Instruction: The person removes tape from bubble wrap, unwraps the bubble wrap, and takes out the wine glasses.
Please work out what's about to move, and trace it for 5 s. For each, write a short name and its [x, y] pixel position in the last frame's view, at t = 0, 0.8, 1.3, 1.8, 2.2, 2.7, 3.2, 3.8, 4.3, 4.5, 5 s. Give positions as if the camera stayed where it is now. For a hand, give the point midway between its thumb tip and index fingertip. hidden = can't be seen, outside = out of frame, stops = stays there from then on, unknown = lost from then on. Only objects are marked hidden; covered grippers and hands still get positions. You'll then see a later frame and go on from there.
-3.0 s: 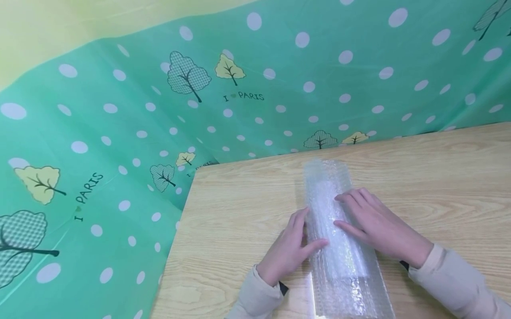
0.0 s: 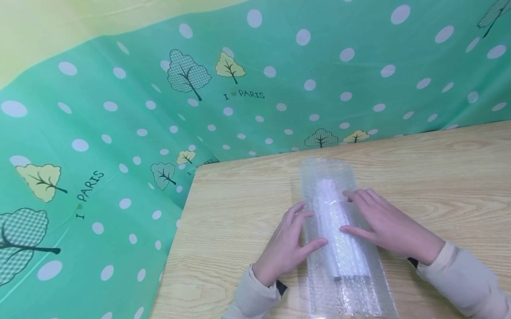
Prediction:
left hand: [319, 228] [316, 226] [311, 221] [307, 219] [305, 218] [303, 217] [298, 215] [293, 215] [289, 215] [288, 214] [285, 214]
right hand: [341, 211] [344, 214] [346, 211] [349, 211] [352, 211] [356, 211] [363, 206] [369, 205] [375, 202] [378, 202] [382, 202]

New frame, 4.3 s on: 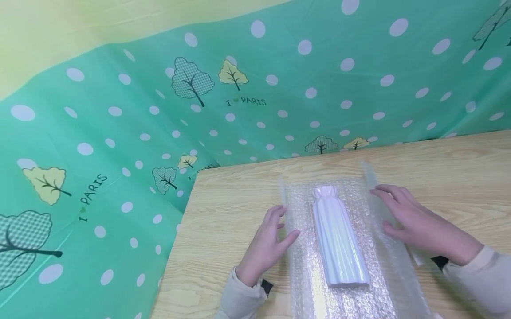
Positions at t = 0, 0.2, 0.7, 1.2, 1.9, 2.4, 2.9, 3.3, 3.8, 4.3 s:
left hand: [290, 220] [289, 219] [286, 219] [286, 220] [280, 220] [275, 220] [271, 218] [266, 216] [261, 215] [256, 211]
right hand: [376, 208] [379, 208] [382, 208] [384, 207] [391, 209] [397, 210] [404, 207] [411, 208] [419, 206] [412, 199]

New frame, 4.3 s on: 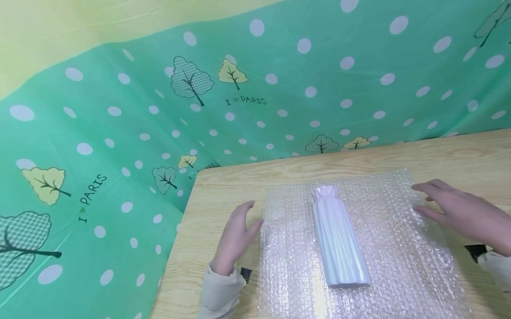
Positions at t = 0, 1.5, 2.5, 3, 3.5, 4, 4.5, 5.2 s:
left hand: [256, 211] [286, 206] [303, 216] [314, 222] [322, 224] stops
right hand: [413, 198] [368, 204] [348, 215] [344, 217] stops

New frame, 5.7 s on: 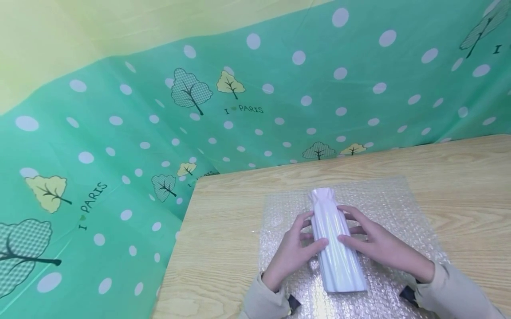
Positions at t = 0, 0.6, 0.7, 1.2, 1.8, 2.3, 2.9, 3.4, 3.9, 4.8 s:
white ribbed vase: [335, 239] [334, 235] [333, 234] [334, 234] [333, 230] [332, 225] [331, 221] [332, 217] stops

